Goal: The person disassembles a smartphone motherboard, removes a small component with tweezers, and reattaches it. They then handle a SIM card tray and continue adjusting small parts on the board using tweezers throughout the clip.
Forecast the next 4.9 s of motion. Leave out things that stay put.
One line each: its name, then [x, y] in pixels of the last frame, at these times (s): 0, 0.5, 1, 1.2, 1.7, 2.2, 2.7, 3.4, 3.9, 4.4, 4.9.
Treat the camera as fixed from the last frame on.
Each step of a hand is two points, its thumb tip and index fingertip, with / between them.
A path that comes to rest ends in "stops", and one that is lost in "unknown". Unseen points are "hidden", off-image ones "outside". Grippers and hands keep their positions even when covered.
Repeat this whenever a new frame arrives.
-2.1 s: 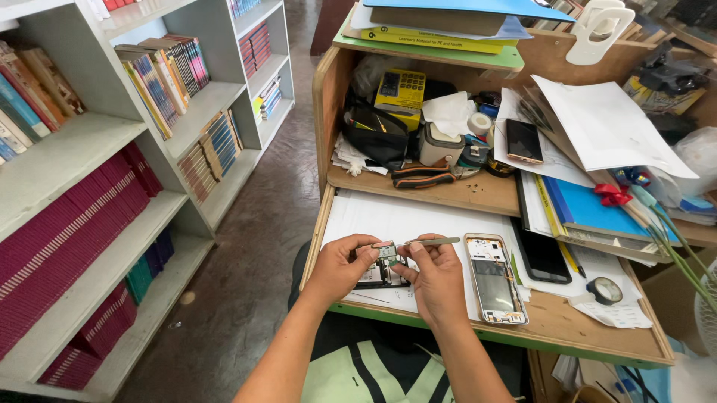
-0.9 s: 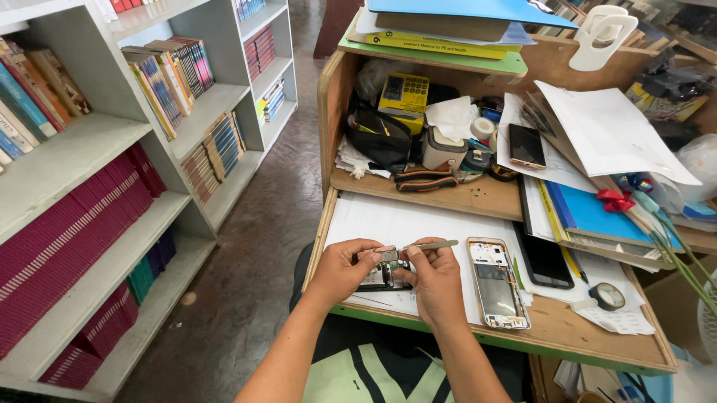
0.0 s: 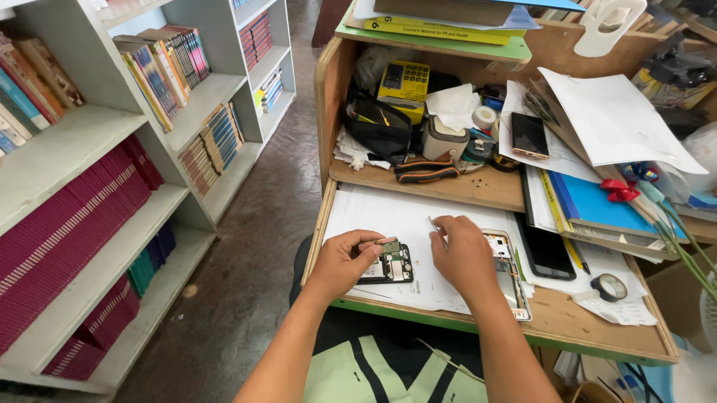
green phone motherboard: [388, 246] [388, 246] [392, 248] [391, 246] [386, 242] [384, 238] [397, 250] [401, 253] [401, 254] [401, 256] [408, 261]
left hand: [378, 248]/[384, 238] [378, 250]/[383, 240] [382, 250]/[388, 238] [381, 250]/[387, 239] [379, 247]/[383, 236] [378, 241]/[381, 229] [390, 251]/[392, 239] [389, 260]/[394, 247] [390, 263]/[392, 250] [394, 266]/[397, 252] [384, 255]/[390, 246]
right hand: [435, 242]/[439, 230] [407, 250]/[400, 240] [413, 253]/[403, 244] [420, 252]/[404, 242] [432, 247]/[415, 237] [434, 242]/[434, 236] [414, 254]/[413, 238] [421, 251]/[418, 243] [415, 249]/[416, 235] [415, 252]/[412, 239] [421, 251]/[417, 239]

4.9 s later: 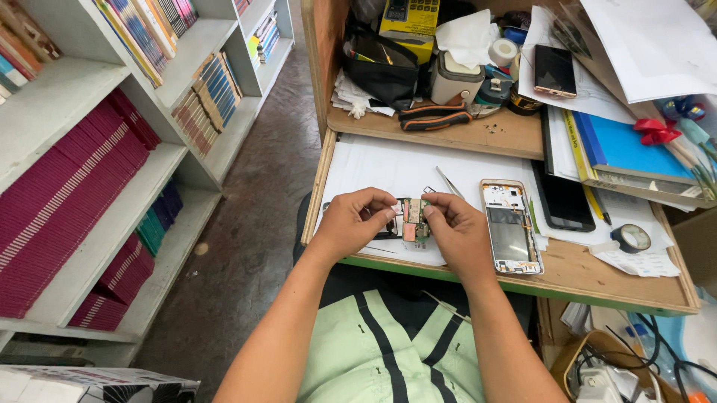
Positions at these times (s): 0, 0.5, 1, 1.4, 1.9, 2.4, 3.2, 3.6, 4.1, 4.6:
green phone motherboard: [413, 219] [412, 219] [412, 221] [413, 221] [412, 221] [412, 221] [424, 200] stops
left hand: [388, 214]/[394, 204] [390, 216]/[395, 205] [390, 217]/[396, 206] [394, 224]/[399, 205] [393, 224]/[397, 208] [391, 222]/[395, 209] [382, 233]/[393, 227] [391, 239]/[398, 228] stops
right hand: [428, 209]/[424, 196] [426, 211]/[422, 197] [425, 210]/[420, 197] [425, 211]/[419, 198] [424, 211]/[419, 199] [426, 212]/[421, 199] [446, 203]/[448, 196] stops

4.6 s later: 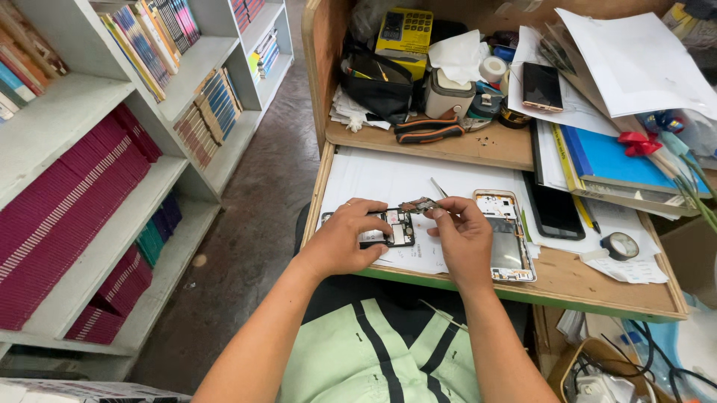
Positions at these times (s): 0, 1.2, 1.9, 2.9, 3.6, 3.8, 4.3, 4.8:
green phone motherboard: [419, 206] [405, 197] [395, 215] [395, 219] stops
black opened smartphone body: [375, 231] [381, 211] [361, 214] [365, 214] [369, 222] stops
left hand: [382, 249]/[389, 237] [378, 228]/[381, 216] [383, 232]/[384, 217] [384, 240]/[384, 226] [383, 239]/[379, 233] stops
right hand: [437, 211]/[439, 204] [424, 197]/[423, 192] [410, 223]/[408, 222] [398, 232]/[388, 211] [397, 236]/[390, 210] [396, 238]/[390, 214] [396, 238]/[391, 214] [393, 239]/[390, 221]

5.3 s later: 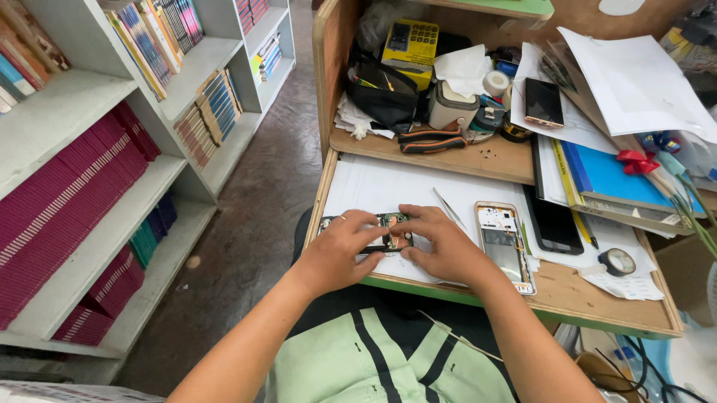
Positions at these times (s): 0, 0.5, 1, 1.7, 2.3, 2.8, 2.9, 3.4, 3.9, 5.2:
left hand: [380, 253]/[383, 238] [381, 255]/[389, 213] [382, 254]/[389, 219] [384, 255]/[391, 223] [383, 254]/[389, 230] [382, 253]/[389, 227] [382, 253]/[388, 228] [381, 255]/[392, 228] [381, 254]/[393, 229] [383, 255]/[397, 234]
right hand: [407, 251]/[391, 232] [421, 242]/[406, 219] [418, 240]/[400, 229] [421, 234]/[402, 233] [419, 229]/[396, 222] [420, 237]/[397, 225] [420, 246]/[397, 235] [426, 254]/[398, 246] [430, 256]/[402, 255] [430, 234]/[406, 222]

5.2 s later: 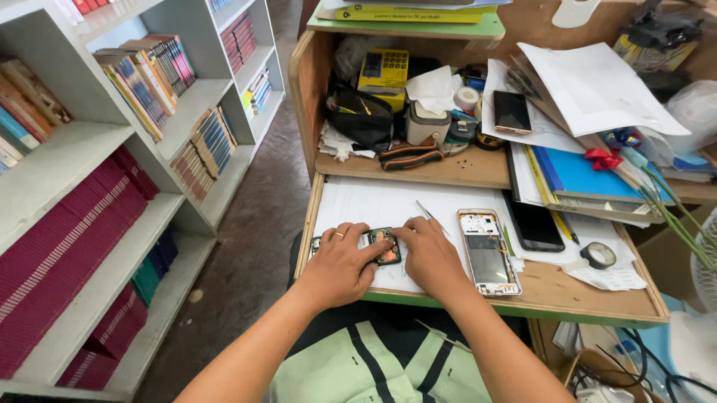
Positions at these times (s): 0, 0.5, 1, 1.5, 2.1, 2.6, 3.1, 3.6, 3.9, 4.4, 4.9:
black opened smartphone body: [363, 244] [363, 244] [363, 244] [363, 244] [363, 243] [374, 241] [375, 237] stops
small SIM card tray: [414, 225] [414, 225] [414, 225] [414, 225] [415, 224] [414, 225] [412, 235] [406, 243] [405, 239] [412, 237] [432, 234]
left hand: [373, 269]/[385, 249] [373, 268]/[382, 243] [372, 269]/[381, 248] [373, 267]/[380, 247] [375, 260]/[382, 240] [377, 254]/[387, 239] [376, 242]/[383, 236] stops
right hand: [417, 246]/[394, 237] [417, 246]/[394, 237] [422, 247]/[395, 235] [431, 238]/[421, 234] [430, 233]/[422, 227] [428, 231]/[427, 228] [417, 248]/[423, 235] [418, 252]/[417, 240] [410, 259]/[412, 238] [418, 252]/[421, 236] [449, 239]/[443, 236]

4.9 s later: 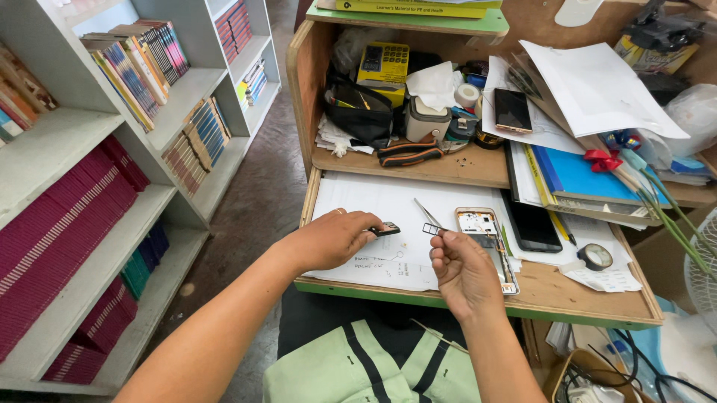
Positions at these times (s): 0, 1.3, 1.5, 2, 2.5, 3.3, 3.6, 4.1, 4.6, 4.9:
small SIM card tray: [431, 229] [392, 230] [388, 230] hidden hidden [390, 247] [391, 247] [405, 242] [397, 232] [403, 230]
right hand: [448, 235]/[443, 231] [400, 229]/[392, 230] [399, 229]/[390, 230] [398, 230]/[397, 238] [399, 236]/[397, 239] [397, 257]/[392, 258] [398, 253]/[392, 254] [420, 241]/[414, 234] [408, 235]/[401, 229] [408, 232]/[407, 221]

